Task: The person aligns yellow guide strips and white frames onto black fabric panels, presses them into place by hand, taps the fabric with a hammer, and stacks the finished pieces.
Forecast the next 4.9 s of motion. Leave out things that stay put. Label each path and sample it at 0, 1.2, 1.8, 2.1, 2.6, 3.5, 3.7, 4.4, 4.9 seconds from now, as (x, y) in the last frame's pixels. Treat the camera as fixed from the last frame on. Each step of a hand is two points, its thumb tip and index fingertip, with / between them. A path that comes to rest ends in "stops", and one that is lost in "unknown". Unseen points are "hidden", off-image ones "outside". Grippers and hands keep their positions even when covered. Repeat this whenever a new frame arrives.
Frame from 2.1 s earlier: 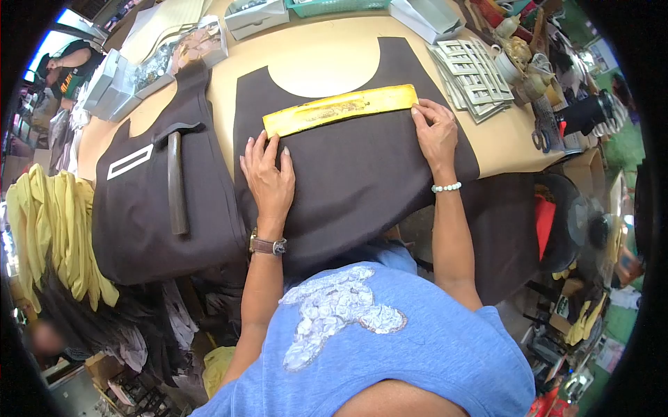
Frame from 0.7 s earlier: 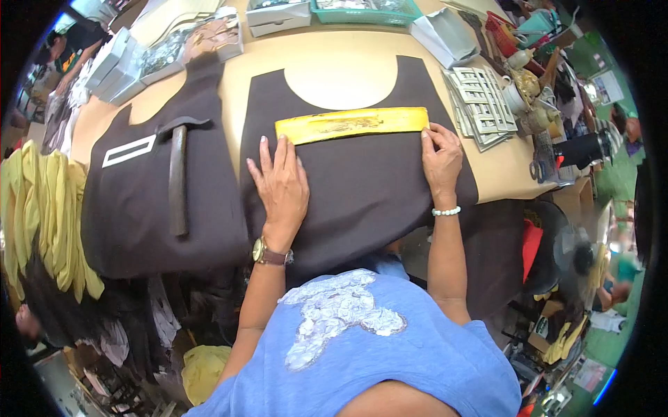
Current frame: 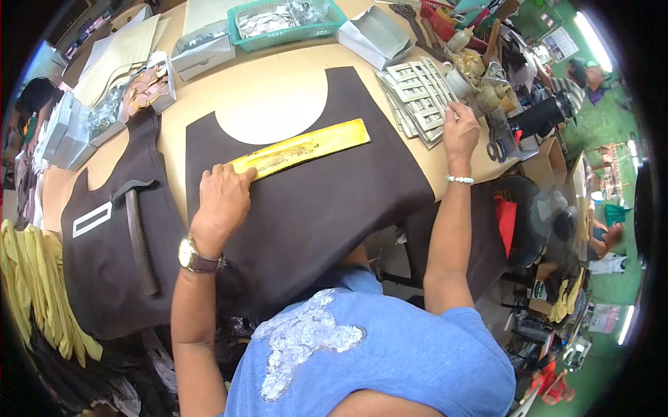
white rectangular frame: hidden hidden (421, 78) (424, 81) (425, 67) (301, 181) (306, 179) (302, 177) (300, 178)
left hand: (238, 183)/(251, 171) (237, 170)/(246, 167) (235, 169)/(248, 166) (239, 172)/(246, 168) (238, 173)/(247, 165) (237, 170)/(248, 165) (239, 171)/(248, 166) (251, 189)/(247, 165) (251, 188)/(247, 163)
right hand: (446, 109)/(448, 105) (412, 64)/(422, 64) (408, 67)/(417, 62) (408, 60)/(415, 63) (425, 30)/(427, 35) (332, 161)/(330, 146) (335, 160)/(336, 137) (333, 156)/(339, 132) (345, 163)/(357, 140)

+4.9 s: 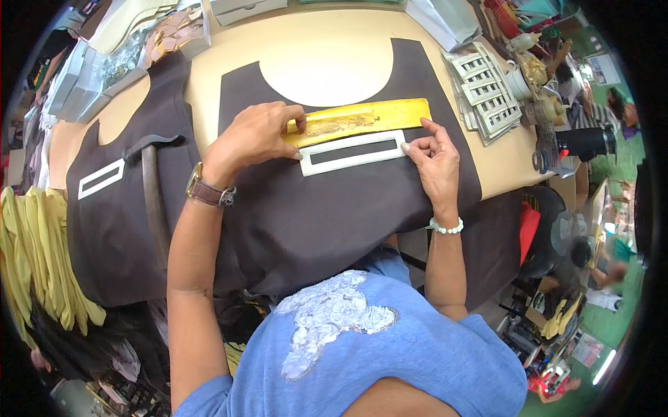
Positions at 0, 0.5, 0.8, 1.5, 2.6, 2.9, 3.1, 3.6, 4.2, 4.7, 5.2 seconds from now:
left hand: (298, 155)/(297, 126) (299, 156)/(298, 127) (297, 155)/(299, 129) (291, 186)/(307, 164) (283, 188)/(308, 167) (284, 188)/(308, 168) (284, 189)/(308, 167) (283, 187)/(309, 167) (283, 198)/(295, 175) (302, 188)/(313, 161) (276, 195)/(268, 165)
right hand: (406, 144)/(421, 122) (405, 144)/(420, 122) (403, 146)/(406, 140) (405, 150)/(404, 143) (383, 156)/(378, 126) (411, 148)/(407, 122) (399, 145)/(395, 127) (353, 185)/(350, 163) (410, 169)/(412, 155) (347, 168)/(340, 148) (397, 145)/(400, 126)

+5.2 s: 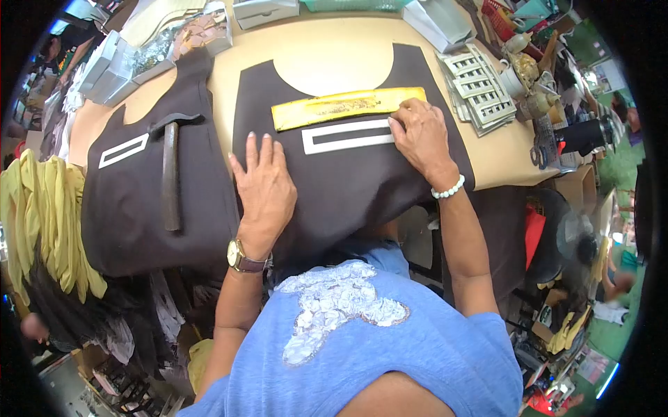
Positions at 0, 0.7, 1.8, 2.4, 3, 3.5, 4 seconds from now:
yellow guide strip: (349, 104) (344, 42) stops
white rectangular frame: (352, 134) (356, 152) (98, 161) (112, 142) (124, 154) stops
black fabric panel: (352, 172) (351, 182) (151, 216) (156, 200) (161, 202) (158, 195) (158, 195)
left hand: (280, 168)/(275, 142) (275, 168)/(270, 149) (55, 184)/(48, 175) (78, 158)/(66, 150) (118, 147)/(107, 136) (151, 138)/(137, 128) (147, 138)/(137, 127)
right hand: (391, 129)/(394, 114) (440, 138)/(451, 139) (173, 140)/(183, 93) (180, 119)/(186, 66) (191, 128)/(196, 80) (193, 99)/(197, 71) (202, 107)/(201, 100)

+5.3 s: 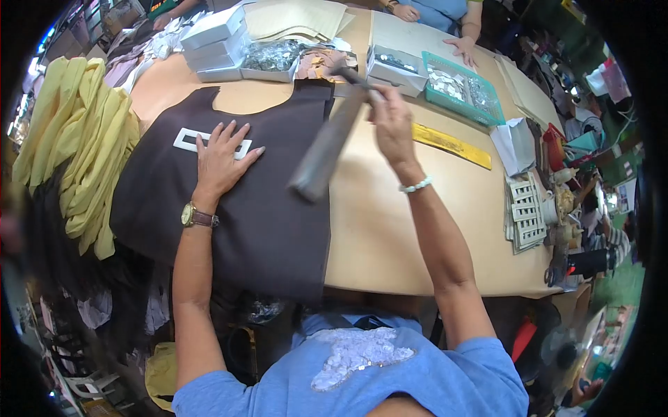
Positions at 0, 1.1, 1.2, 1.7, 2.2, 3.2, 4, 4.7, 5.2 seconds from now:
hammer: (336, 127) (274, 175) stops
black fabric panel: (499, 323) (499, 323) (499, 323) (508, 343) (579, 290) (470, 232) (451, 240) (435, 245) (435, 245)
left hand: (259, 151)/(245, 126) (225, 136)/(225, 116) (236, 130)/(236, 103) (427, 257)/(434, 226) (482, 314)/(485, 259) (434, 252)/(441, 211) (420, 232)/(419, 196) (435, 281)/(435, 241) (434, 275)/(434, 240)
right hand: (373, 92)/(367, 91) (496, 301)/(509, 303) (493, 300)/(506, 303) (507, 306)/(504, 304) (554, 246)/(550, 229) (457, 254)/(481, 243) unknown

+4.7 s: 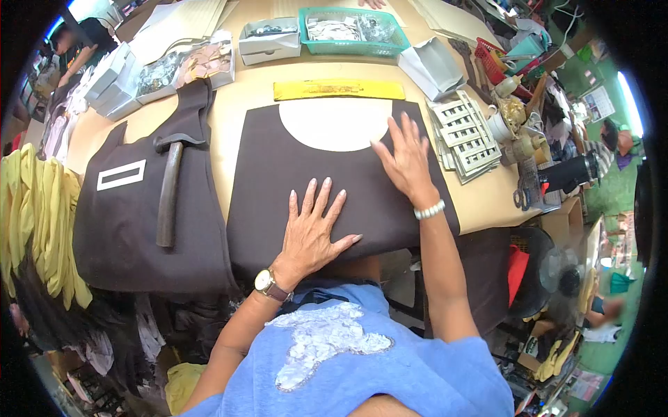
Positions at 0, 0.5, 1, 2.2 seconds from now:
yellow guide strip: (339, 90) (338, 86) (332, 150) (336, 158)
left hand: (356, 239)/(342, 195) (350, 233)/(338, 194) (338, 229)/(334, 209) (292, 191)/(262, 162)
right hand: (374, 144)/(394, 118) (337, 81)/(344, 74) (341, 131)/(346, 123) (414, 173)/(425, 159)

